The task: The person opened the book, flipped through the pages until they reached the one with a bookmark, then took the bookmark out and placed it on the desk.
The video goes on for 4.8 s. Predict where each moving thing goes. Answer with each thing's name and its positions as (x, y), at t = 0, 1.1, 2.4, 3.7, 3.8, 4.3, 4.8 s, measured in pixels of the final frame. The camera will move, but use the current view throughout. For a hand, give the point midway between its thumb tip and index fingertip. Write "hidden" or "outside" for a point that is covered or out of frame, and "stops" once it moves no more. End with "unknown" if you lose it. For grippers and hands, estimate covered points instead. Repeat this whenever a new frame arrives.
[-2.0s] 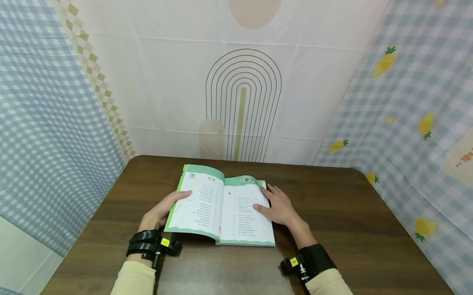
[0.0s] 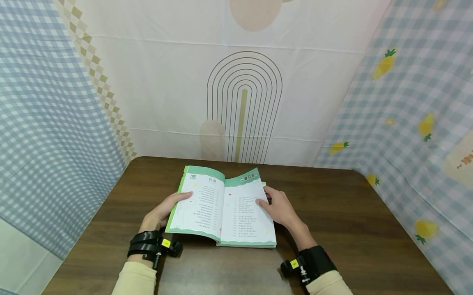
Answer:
right hand: (259, 194) (258, 194) (254, 181) (232, 192) (231, 193) (227, 202) (221, 208)

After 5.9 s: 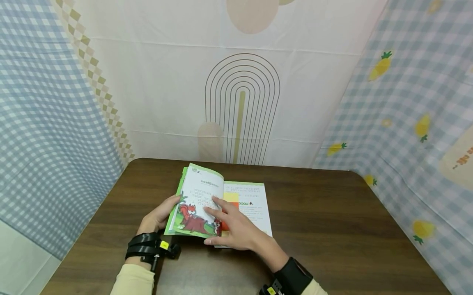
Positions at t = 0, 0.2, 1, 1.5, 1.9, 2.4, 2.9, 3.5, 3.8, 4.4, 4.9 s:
left hand: (192, 194) (192, 192) (195, 198) (194, 197) (194, 197) (194, 196) (194, 197) (194, 195) (188, 185) (192, 188) (206, 193)
right hand: (207, 224) (207, 224) (207, 224) (226, 201) (243, 189) (253, 186) (257, 186) unknown

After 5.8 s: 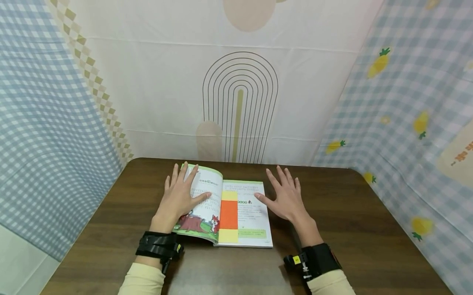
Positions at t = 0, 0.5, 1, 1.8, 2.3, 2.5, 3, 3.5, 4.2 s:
left hand: (205, 180) (205, 179) (204, 179) (203, 180) (200, 180) (198, 180) stops

